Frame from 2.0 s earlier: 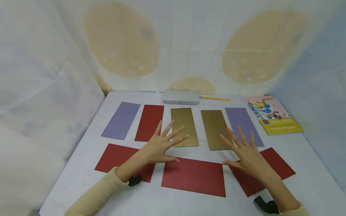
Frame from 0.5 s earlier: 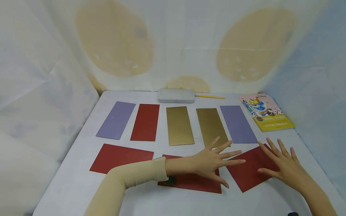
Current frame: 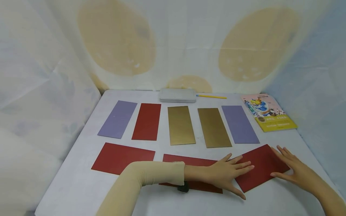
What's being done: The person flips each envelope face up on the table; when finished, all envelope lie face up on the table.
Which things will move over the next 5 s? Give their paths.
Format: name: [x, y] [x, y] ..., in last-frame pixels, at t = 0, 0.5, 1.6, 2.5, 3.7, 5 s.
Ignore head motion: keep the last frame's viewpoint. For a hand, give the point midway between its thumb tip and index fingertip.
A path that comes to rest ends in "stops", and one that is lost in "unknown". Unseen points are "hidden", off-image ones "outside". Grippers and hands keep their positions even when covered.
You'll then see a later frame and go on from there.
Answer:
red envelope: [257, 167] [258, 167] [262, 165] [272, 166] [259, 162] [258, 166]
left hand: [250, 182] [248, 179] [247, 175] [250, 174] [246, 167] [237, 162]
right hand: [271, 161] [281, 163] [285, 161] [291, 157] [281, 145] [282, 153]

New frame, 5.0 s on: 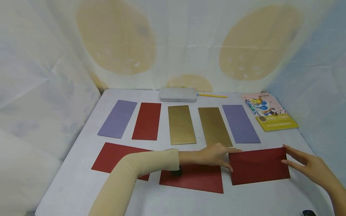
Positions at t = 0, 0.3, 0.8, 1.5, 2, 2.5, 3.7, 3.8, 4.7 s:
red envelope: [259, 166] [262, 170] [262, 173] stops
left hand: [238, 162] [239, 164] [238, 167] [238, 173] [238, 175] [235, 174] [190, 165] [186, 165] [170, 174]
right hand: [284, 153] [285, 158] [283, 164] [279, 166] [277, 167] [276, 163] [232, 160] [229, 160] [206, 167]

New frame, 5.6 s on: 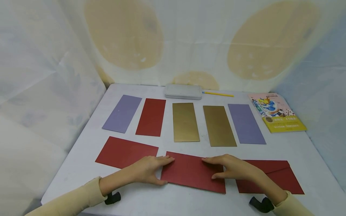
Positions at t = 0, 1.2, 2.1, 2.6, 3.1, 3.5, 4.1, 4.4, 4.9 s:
red envelope: [194, 172] [192, 157] [196, 151] [198, 148] [197, 146] [196, 152] [194, 162] [194, 165] [194, 165]
left hand: [172, 170] [172, 153] [172, 144] [174, 142] [175, 137] [173, 141] [172, 149] [172, 152] [172, 152]
right hand: [207, 169] [214, 167] [214, 155] [215, 148] [224, 143] [222, 147] [219, 156] [218, 159] [218, 159]

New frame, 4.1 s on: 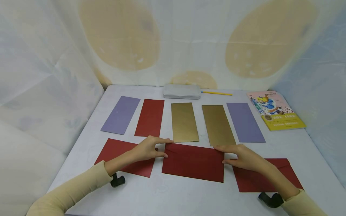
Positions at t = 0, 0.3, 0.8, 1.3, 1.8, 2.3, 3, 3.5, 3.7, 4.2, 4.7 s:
left hand: [171, 149] [171, 152] [171, 153] [171, 159] [172, 164] [170, 164] [151, 157] [130, 156] [124, 157] [110, 158] [108, 158]
right hand: [219, 156] [218, 159] [217, 159] [215, 164] [216, 166] [213, 163] [198, 155] [184, 150] [177, 148] [161, 145] [150, 151]

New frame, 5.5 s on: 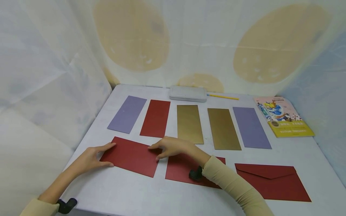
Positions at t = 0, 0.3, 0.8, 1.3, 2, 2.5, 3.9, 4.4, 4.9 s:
red envelope: [132, 156] [131, 157] [130, 156] [127, 156] [130, 149] [131, 146] [133, 151] [132, 157] [132, 161]
left hand: [115, 155] [114, 156] [111, 154] [108, 152] [113, 141] [112, 138] [111, 139] [114, 144] [114, 145]
right hand: [153, 155] [154, 155] [153, 156] [150, 158] [150, 157] [152, 152] [157, 144] [156, 151] [157, 153]

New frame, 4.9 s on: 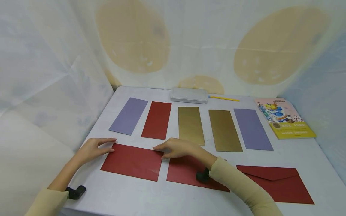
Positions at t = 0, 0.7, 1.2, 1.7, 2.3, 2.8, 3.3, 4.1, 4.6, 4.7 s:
left hand: [116, 146] [118, 156] [117, 149] [118, 137] [118, 131] [118, 128] stops
right hand: [159, 154] [158, 161] [158, 156] [153, 143] [141, 132] [137, 124] [135, 125] [137, 121] [139, 117] [139, 117]

